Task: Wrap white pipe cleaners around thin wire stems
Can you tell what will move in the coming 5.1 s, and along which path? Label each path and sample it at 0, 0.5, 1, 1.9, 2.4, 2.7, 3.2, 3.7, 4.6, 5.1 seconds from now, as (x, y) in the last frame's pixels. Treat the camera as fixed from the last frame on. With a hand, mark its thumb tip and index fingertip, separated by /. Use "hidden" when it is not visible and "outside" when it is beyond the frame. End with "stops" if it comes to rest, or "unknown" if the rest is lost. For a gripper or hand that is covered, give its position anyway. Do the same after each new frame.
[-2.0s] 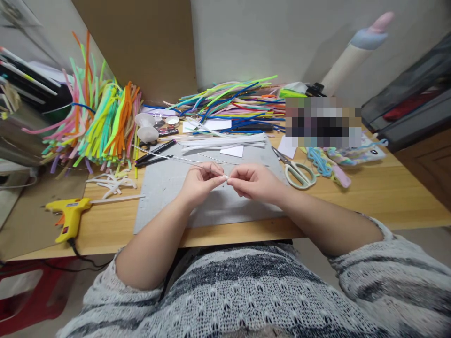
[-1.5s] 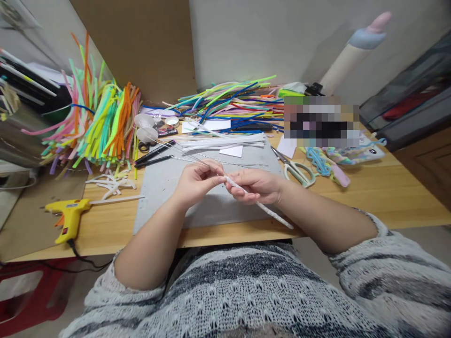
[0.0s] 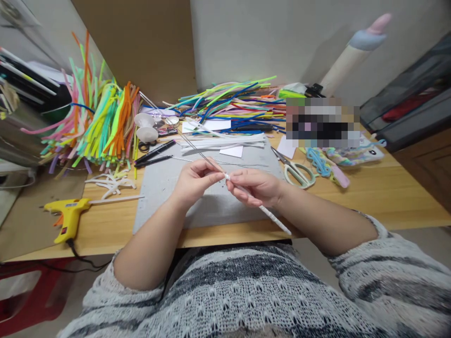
left hand: (227, 176)/(224, 174) (228, 170)/(223, 171) (230, 173)/(224, 173) (227, 173)/(225, 167) (226, 167)/(215, 170) (226, 172)/(220, 166) (223, 168)/(219, 172) (225, 167)/(219, 176) (224, 169)/(223, 158) (225, 170)/(220, 165)
right hand: (231, 180)/(230, 189) (229, 178)/(234, 185) (227, 177)/(227, 183) (229, 172)/(230, 182) (227, 180)/(232, 178) (229, 175)/(230, 181) (229, 176)/(227, 182) (226, 176)/(230, 181) (230, 176)/(229, 182) (229, 170)/(226, 180)

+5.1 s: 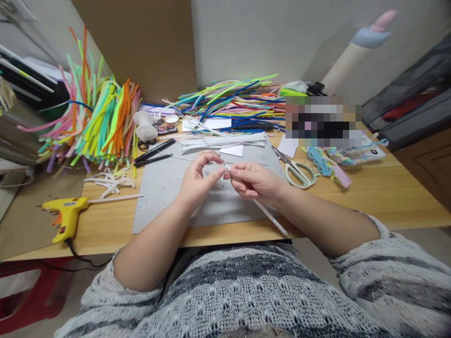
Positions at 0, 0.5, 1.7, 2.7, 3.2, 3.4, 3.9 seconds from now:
wire stem wrapped in white pipe cleaner: (228, 169) (228, 173) (234, 165) (233, 184) (232, 164) (229, 177) (234, 159)
left hand: (225, 169)/(221, 164) (229, 172)/(224, 174) (227, 160)/(228, 163) (216, 156)/(214, 163) (219, 193)/(221, 197) (209, 166)/(214, 172) (224, 193)/(224, 197)
right hand: (230, 170)/(227, 179) (227, 174)/(228, 183) (244, 165)/(233, 166) (237, 182)/(227, 186) (240, 167)/(228, 164) (237, 175)/(225, 177) (244, 163)/(231, 159)

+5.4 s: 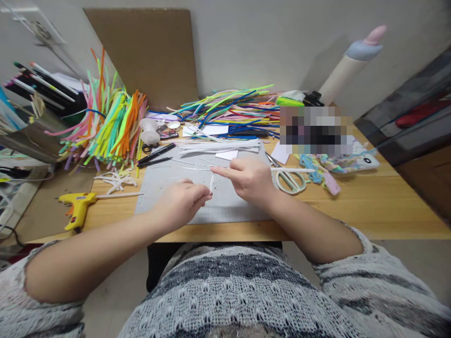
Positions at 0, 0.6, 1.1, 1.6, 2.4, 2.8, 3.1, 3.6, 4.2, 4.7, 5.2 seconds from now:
wire stem wrapped in white pipe cleaner: (215, 169) (218, 163) (210, 187) (213, 178) (213, 185) (217, 168) (212, 186) (218, 165) (218, 168) (217, 173) (215, 173)
left hand: (210, 196)/(206, 199) (206, 186)/(203, 192) (196, 173)/(199, 177) (199, 178)/(202, 183) (196, 179)/(195, 184) (209, 183)/(205, 193) (199, 183)/(197, 187) (206, 170)/(208, 178) (212, 160)/(210, 164) (208, 160)/(202, 165) (214, 165)/(206, 165)
right hand: (230, 173)/(212, 169) (232, 170)/(214, 164) (227, 180)/(208, 188) (226, 177)/(212, 178) (227, 179)/(212, 185) (231, 173)/(217, 167) (227, 181)/(214, 187) (228, 170)/(218, 166) (221, 173)/(216, 169) (219, 178)/(217, 181) (216, 175)/(214, 180)

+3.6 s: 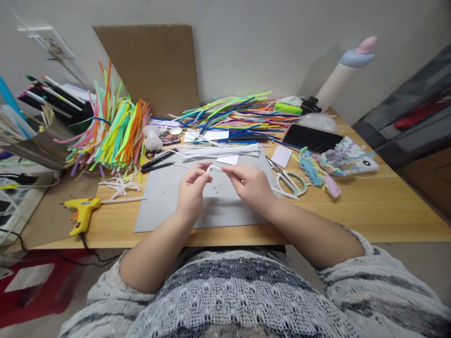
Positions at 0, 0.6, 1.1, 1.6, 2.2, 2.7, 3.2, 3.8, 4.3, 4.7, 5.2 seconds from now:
wire stem wrapped in white pipe cleaner: (219, 169) (219, 173) (218, 177) (217, 177) (217, 178) (219, 179) (218, 175) (226, 173) (228, 172) (225, 167) (220, 158)
left hand: (208, 175)/(210, 182) (214, 165)/(212, 168) (210, 165)/(204, 169) (216, 170)/(208, 170) (213, 165)/(208, 170) (218, 171)/(215, 176) (215, 168)/(214, 172) (215, 174)/(218, 176) (221, 178)/(220, 181) (222, 183)/(222, 182) (221, 177)/(217, 179)
right hand: (230, 174)/(219, 171) (222, 177)/(218, 173) (220, 182)/(219, 185) (217, 179)/(215, 184) (217, 181)/(215, 186) (217, 180)/(217, 187) (218, 178)/(217, 182) (229, 176)/(228, 179) (241, 167)/(241, 172) (231, 164)/(225, 167) (215, 167)/(221, 168)

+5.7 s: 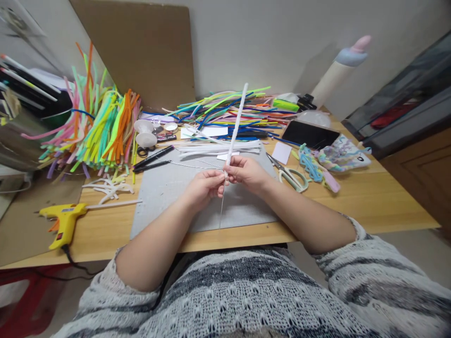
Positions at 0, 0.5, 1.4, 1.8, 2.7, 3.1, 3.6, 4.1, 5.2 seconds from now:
left hand: (229, 177)/(227, 181) (224, 173)/(221, 175) (225, 178)/(227, 175) (230, 177)/(231, 175) (227, 179)/(224, 178) (222, 173)/(218, 174) (221, 178)/(230, 173) (225, 176)/(225, 178) (231, 178)/(231, 181)

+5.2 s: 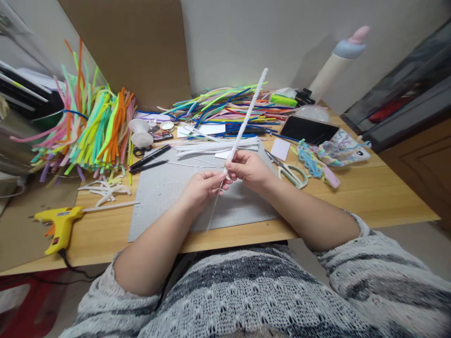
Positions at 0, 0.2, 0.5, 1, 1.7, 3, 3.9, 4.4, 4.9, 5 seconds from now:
wire stem wrapped in white pipe cleaner: (232, 155) (230, 156) (231, 157) (231, 159) (233, 156) (185, 148) (199, 150) (220, 153) (230, 159) (230, 160)
white pipe cleaner: hidden hidden hidden hidden hidden (210, 137) (222, 159) (234, 182) (238, 185) (238, 185)
left hand: (229, 177)/(228, 180) (229, 177)/(227, 182) (230, 177)/(227, 182) (230, 177)/(227, 182) (227, 177)/(224, 182) (190, 154)/(190, 162) (201, 159)/(197, 165) (219, 167)/(215, 175) (223, 175)/(227, 174) (223, 176)/(227, 176)
right hand: (226, 165)/(228, 166) (224, 167)/(226, 169) (229, 153)/(231, 160) (228, 156)/(231, 162) (230, 151)/(229, 163) (210, 139)/(209, 139) unknown

